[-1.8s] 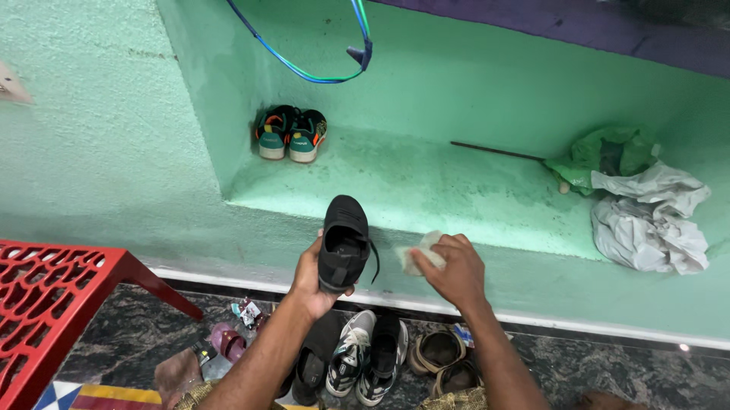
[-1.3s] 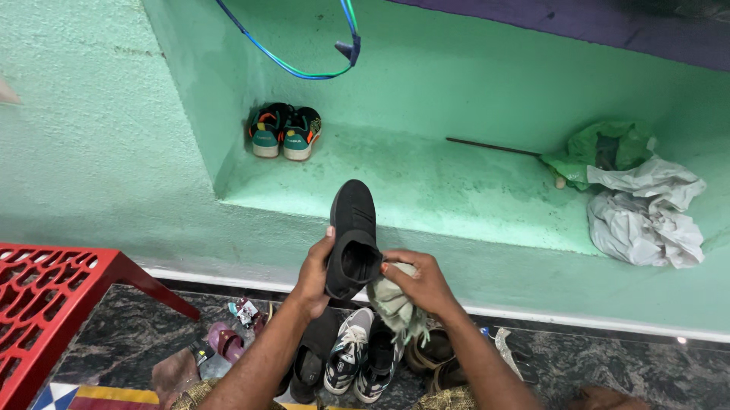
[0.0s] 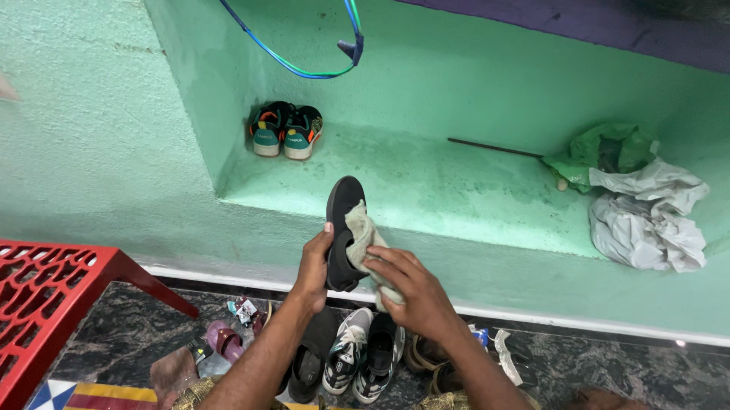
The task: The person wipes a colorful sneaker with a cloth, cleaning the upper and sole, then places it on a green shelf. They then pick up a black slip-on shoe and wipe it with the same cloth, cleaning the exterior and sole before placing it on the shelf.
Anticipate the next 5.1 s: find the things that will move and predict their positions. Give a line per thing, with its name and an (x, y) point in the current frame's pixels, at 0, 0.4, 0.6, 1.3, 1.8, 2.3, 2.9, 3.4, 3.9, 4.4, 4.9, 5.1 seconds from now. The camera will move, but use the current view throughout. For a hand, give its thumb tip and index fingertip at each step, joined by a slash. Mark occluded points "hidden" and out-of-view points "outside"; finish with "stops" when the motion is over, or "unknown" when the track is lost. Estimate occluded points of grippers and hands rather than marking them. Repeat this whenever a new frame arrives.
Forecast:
black slip-on shoe: (344, 231) (338, 229) (357, 238) (335, 220) (316, 213) (342, 226) (352, 227) (343, 233) (322, 222) (356, 243) (313, 216) (316, 214)
pale green cloth: (366, 243) (381, 254) (370, 277) (400, 301) (395, 247) (405, 264) (353, 287) (418, 323) (372, 286) (374, 317) (385, 285) (376, 284)
left hand: (328, 223)/(353, 228) (323, 222)/(345, 228) (342, 231)/(360, 239) (319, 226)/(314, 199) (287, 208)/(316, 208) (319, 224)/(345, 225) (329, 235)/(352, 238) (314, 225)/(339, 234) (291, 217)/(323, 223) (334, 236)/(343, 220) (279, 212)/(314, 213) (284, 213)/(319, 213)
right hand: (380, 296)/(365, 263) (407, 281)/(391, 264) (401, 300)/(371, 263) (403, 295)/(381, 264) (402, 262)/(402, 227) (394, 269)/(401, 241) (352, 285)/(366, 252) (412, 307)/(377, 296) (371, 305)/(375, 277) (381, 323)/(366, 303) (378, 293)/(387, 275) (364, 285)/(375, 260)

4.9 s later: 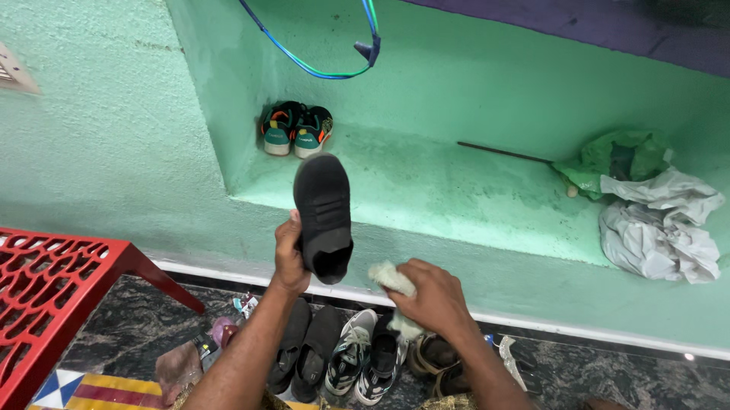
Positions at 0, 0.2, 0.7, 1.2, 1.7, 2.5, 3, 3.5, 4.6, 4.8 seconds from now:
black slip-on shoe: (324, 216) (327, 215) (364, 248) (322, 217) (331, 218) (347, 227) (347, 227) (351, 228) (371, 148) (369, 146)
pale green cloth: (394, 288) (385, 286) (363, 326) (395, 300) (403, 293) (371, 303) (370, 303) (371, 305) (387, 188) (388, 189)
left hand: (291, 211)/(325, 214) (295, 212)/(330, 213) (341, 237)/(341, 261) (294, 213)/(326, 209) (301, 215)/(329, 221) (322, 226)/(351, 230) (331, 222)/(352, 232) (336, 223)/(358, 235) (378, 248)/(366, 235) (379, 249)/(368, 235)
right hand: (387, 295)/(396, 278) (373, 288)/(385, 263) (359, 320)/(353, 313) (386, 299)/(386, 277) (389, 306)/(402, 283) (356, 293)/(363, 267) (356, 295)/(364, 269) (354, 295)/(367, 275) (374, 166)/(384, 149) (375, 165)/(384, 149)

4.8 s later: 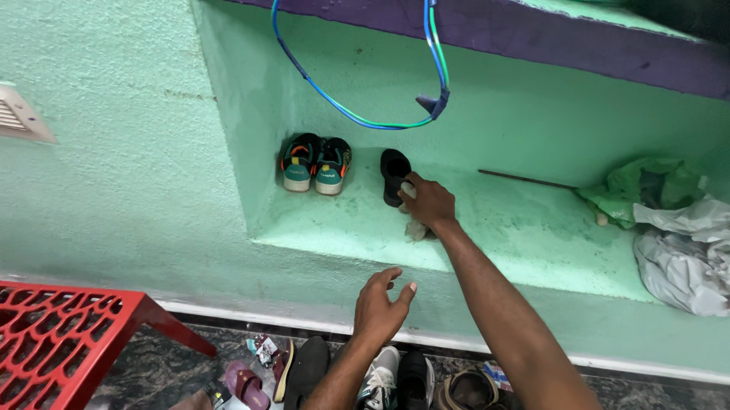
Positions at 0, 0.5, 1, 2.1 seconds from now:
pale green cloth: (413, 219) (440, 242) (430, 324) (507, 341)
black slip-on shoe: outside outside outside (439, 355)
left hand: (414, 287)/(398, 270) (408, 276)/(390, 253) (396, 302)/(390, 300) (403, 366)/(404, 359)
right hand: (400, 195)/(407, 177) (449, 212)/(452, 210) (471, 291)/(459, 299) (518, 287)/(515, 285)

